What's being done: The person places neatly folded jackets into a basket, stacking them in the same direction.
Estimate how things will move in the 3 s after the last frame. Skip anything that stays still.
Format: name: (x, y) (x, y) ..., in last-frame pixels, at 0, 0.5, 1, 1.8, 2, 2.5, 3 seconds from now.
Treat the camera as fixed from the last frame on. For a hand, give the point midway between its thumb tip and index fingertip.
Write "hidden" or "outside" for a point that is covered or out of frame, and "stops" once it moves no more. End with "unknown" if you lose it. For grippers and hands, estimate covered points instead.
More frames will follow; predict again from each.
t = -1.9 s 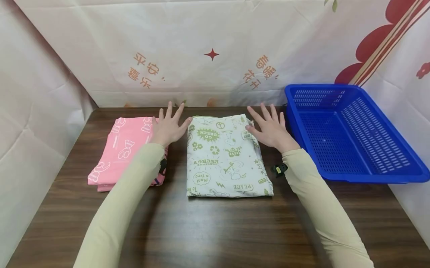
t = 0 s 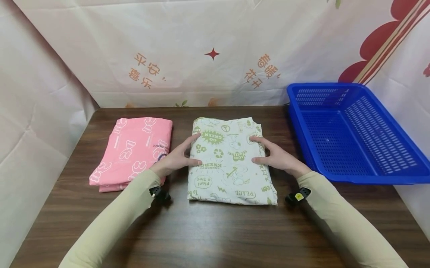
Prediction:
folded white jacket with green print: (230, 159) (230, 159) (236, 154) (256, 142) (264, 137) (296, 123) (325, 114)
left hand: (208, 147) (209, 148) (212, 145) (228, 132) (234, 125) (262, 110) (292, 106)
right hand: (258, 148) (261, 150) (267, 144) (292, 129) (302, 123) (336, 108) (363, 98)

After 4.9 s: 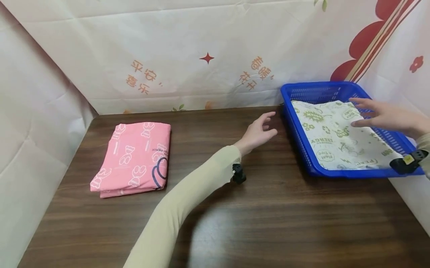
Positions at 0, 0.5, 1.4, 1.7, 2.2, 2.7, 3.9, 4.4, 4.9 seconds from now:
left hand: (282, 121) (254, 127) (235, 129) (230, 131) (220, 131) (208, 126) (174, 139) (153, 142) (139, 144)
right hand: (357, 111) (337, 116) (314, 120) (305, 119) (286, 118) (267, 120) (228, 136) (211, 141) (196, 146)

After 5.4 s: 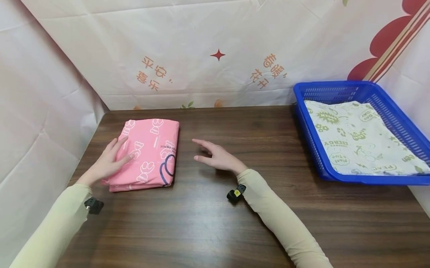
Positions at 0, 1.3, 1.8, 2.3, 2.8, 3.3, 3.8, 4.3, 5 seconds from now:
folded pink jacket with white print: (144, 152) (153, 154) (164, 158) (167, 162) (167, 162) (172, 164) (190, 158) (204, 153) (223, 143)
left hand: (137, 145) (142, 154) (151, 161) (156, 162) (156, 162) (160, 163) (177, 157) (189, 151) (207, 141)
right hand: (201, 149) (193, 153) (193, 146) (193, 153) (192, 158) (198, 156) (216, 151) (231, 145) (254, 136)

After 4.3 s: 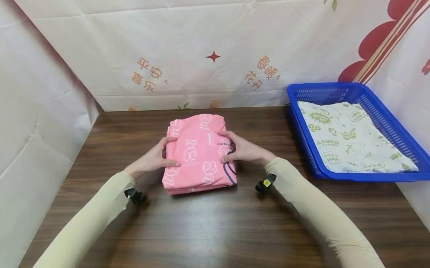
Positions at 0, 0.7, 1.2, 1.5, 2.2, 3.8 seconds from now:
folded pink jacket with white print: (200, 153) (219, 143) (241, 134) (258, 128) (298, 118) (342, 131)
left hand: (185, 151) (203, 141) (223, 130) (237, 123) (277, 115) (318, 122)
right hand: (226, 145) (249, 136) (273, 126) (289, 119) (333, 112) unknown

